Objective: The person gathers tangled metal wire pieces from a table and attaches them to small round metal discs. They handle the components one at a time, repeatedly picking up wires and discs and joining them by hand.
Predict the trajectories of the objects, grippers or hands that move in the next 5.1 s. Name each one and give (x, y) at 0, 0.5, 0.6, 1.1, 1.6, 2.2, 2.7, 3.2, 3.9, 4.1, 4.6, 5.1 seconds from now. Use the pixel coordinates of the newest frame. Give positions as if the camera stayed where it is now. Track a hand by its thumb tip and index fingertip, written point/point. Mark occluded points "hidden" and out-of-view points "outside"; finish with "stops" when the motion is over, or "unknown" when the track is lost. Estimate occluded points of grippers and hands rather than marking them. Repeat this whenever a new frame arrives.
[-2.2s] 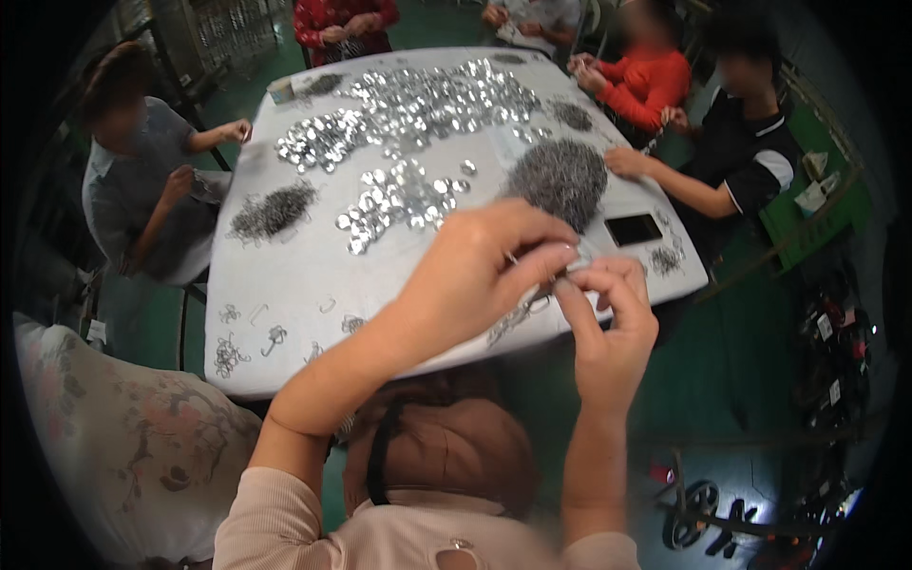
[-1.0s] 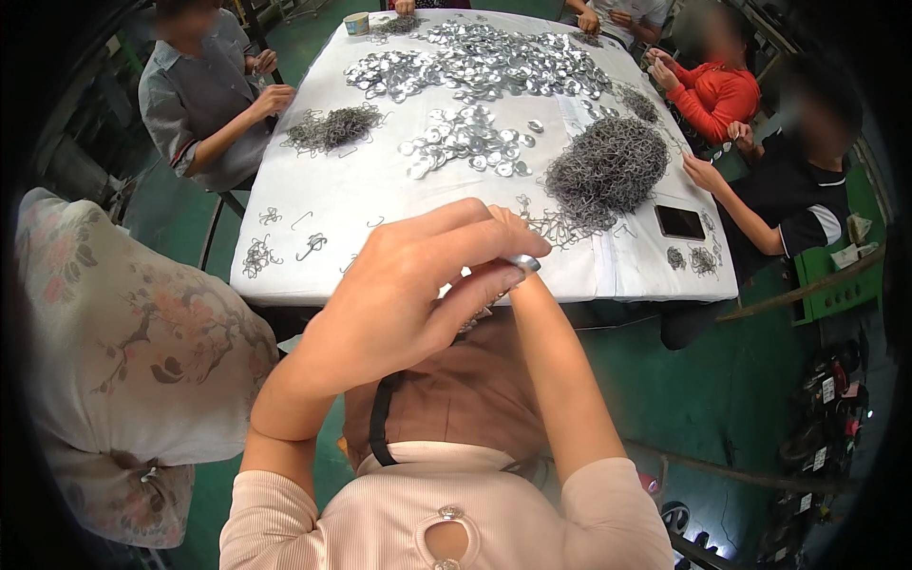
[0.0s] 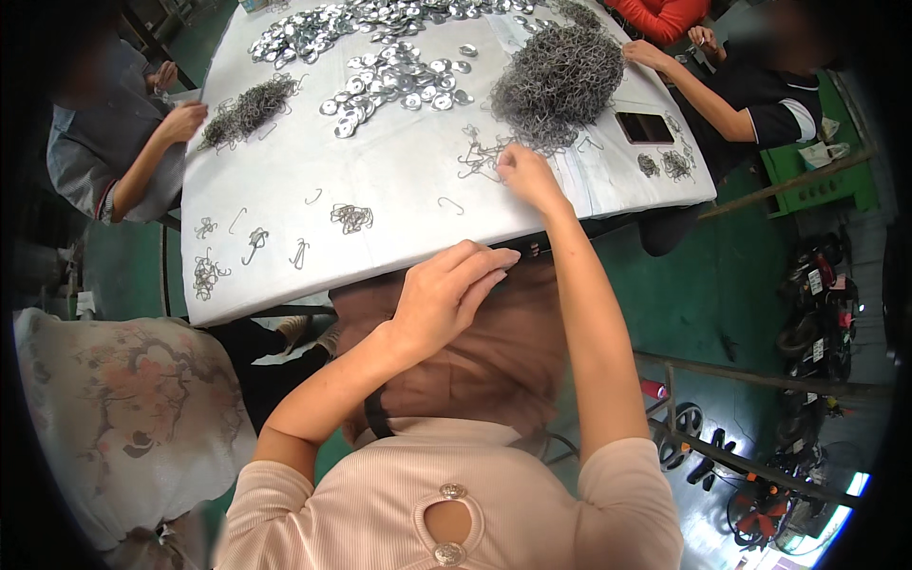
chain of metal discs and wire hooks: (490, 283) (505, 264) (510, 264) (501, 267) (492, 262) (489, 249) (483, 250) (487, 248) (476, 250) (479, 250) (488, 243) (487, 244)
round metal disc: hidden hidden hidden hidden (464, 195) (491, 247) (486, 249) (489, 246) hidden hidden hidden hidden
bent wire hook: hidden hidden hidden hidden hidden hidden (488, 178) (499, 231) (497, 246) (493, 244) hidden hidden
round metal disc: hidden hidden hidden hidden hidden hidden hidden hidden hidden (466, 165) (494, 228) (491, 241)
left hand: (492, 274)/(509, 254) (503, 276)/(503, 254) (505, 270)/(505, 250) (414, 170)/(413, 157) (446, 197)/(447, 198) (475, 256)/(478, 250) (470, 257)/(472, 252) (477, 257)/(474, 251) (409, 105)/(402, 103) (456, 167)/(455, 168) (475, 240)/(479, 236) (474, 252)/(475, 249)
right hand: (496, 168)/(503, 163) (542, 260)/(541, 258) (530, 271)/(531, 268) (523, 279)/(532, 276) (509, 272)/(517, 267) (512, 258)/(516, 245) (484, 182)/(489, 184) (498, 238)/(501, 240) (493, 257)/(501, 253) (490, 254)/(498, 251) (488, 251)/(495, 250) (483, 180)/(482, 175)

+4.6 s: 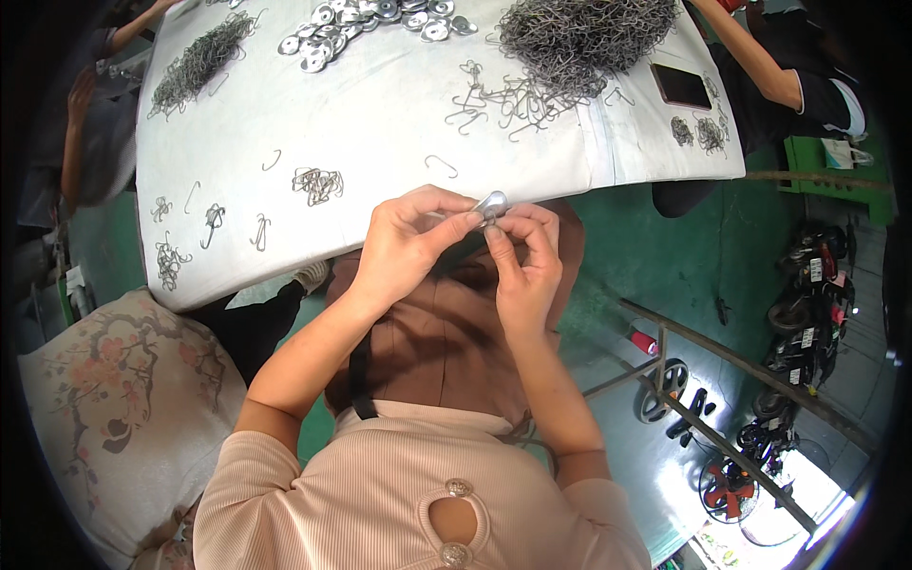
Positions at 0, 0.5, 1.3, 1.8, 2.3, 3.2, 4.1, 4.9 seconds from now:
bent wire hook: hidden hidden (476, 136) (501, 204) (508, 199) (506, 215) hidden hidden
round metal disc: hidden hidden hidden hidden hidden (452, 66) (490, 223) (486, 226)
bent wire hook: hidden hidden hidden hidden hidden hidden (459, 113) (498, 222)
left hand: (469, 219)/(473, 212) (466, 233)/(468, 227) (463, 230)/(464, 222) (467, 229)/(468, 220) (473, 229)/(473, 218) (448, 69)/(439, 66) (479, 234)/(469, 232) (475, 236)/(470, 228)
right hand: (484, 230)/(493, 228) (481, 130)/(481, 122) (481, 141)/(487, 130) (498, 218)/(501, 217) (503, 212)/(507, 209) (496, 227)/(506, 221) (472, 113)/(474, 110) (503, 227)/(506, 226)

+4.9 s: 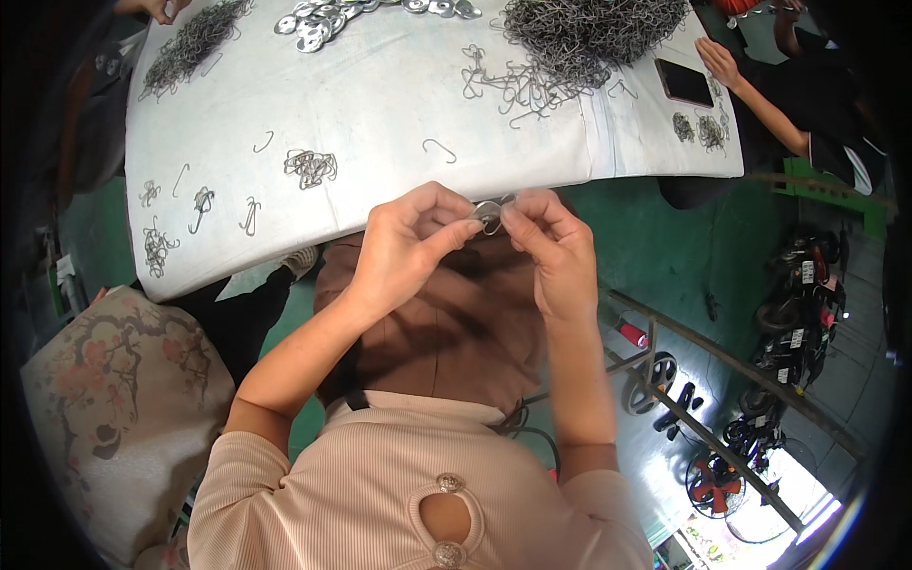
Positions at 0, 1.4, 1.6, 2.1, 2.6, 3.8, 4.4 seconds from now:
round metal disc: hidden (491, 188) (499, 195) (487, 219) (475, 213) hidden hidden
bent wire hook: hidden hidden hidden hidden (510, 178) (496, 210) hidden
round metal disc: hidden hidden hidden hidden hidden (406, 104) (476, 200)
left hand: (474, 224)/(469, 215) (479, 192)/(483, 184) (486, 204)/(494, 192) (472, 230)/(484, 217) (458, 228)/(471, 209) (399, 106)/(397, 106) (461, 205)/(468, 193)
right hand: (504, 215)/(507, 214) (492, 221)/(502, 217) (489, 222)/(501, 218) (461, 82)/(476, 77) (514, 185)/(509, 181) (493, 222)/(503, 217) (521, 186)/(524, 181)

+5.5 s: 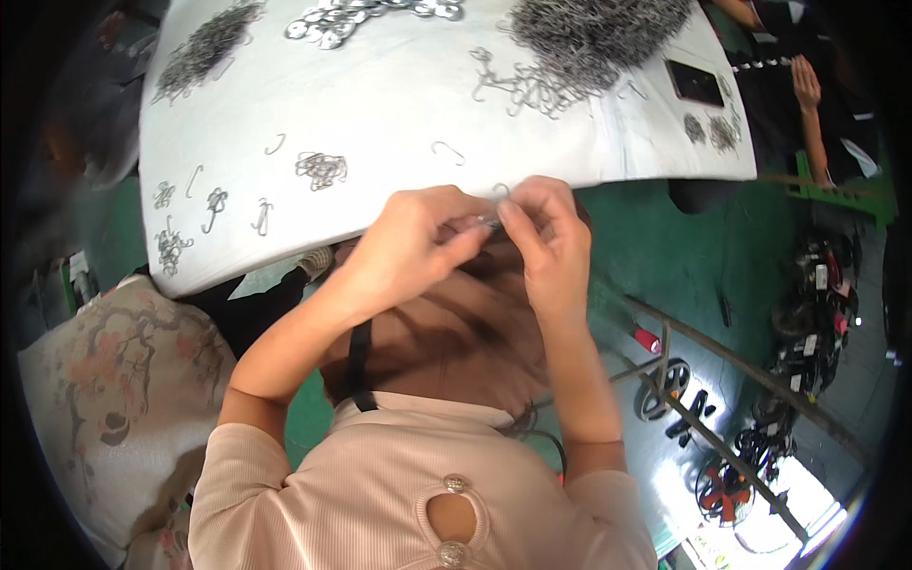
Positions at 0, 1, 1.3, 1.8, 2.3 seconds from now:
chain of metal discs and wire hooks: (486, 222) (471, 221) (476, 221) (485, 209) (480, 204)
bent wire hook: (500, 195) (487, 215) hidden hidden hidden
round metal disc: hidden (460, 195) (483, 196) stops
left hand: (480, 232)/(488, 209) (446, 193)/(445, 193) (470, 209)/(495, 184) (470, 215)/(493, 179) (464, 216)/(481, 186)
right hand: (504, 209)/(508, 204) (483, 231)/(491, 223) (486, 220)/(497, 215) (490, 223)/(501, 219) (571, 141)/(567, 132)

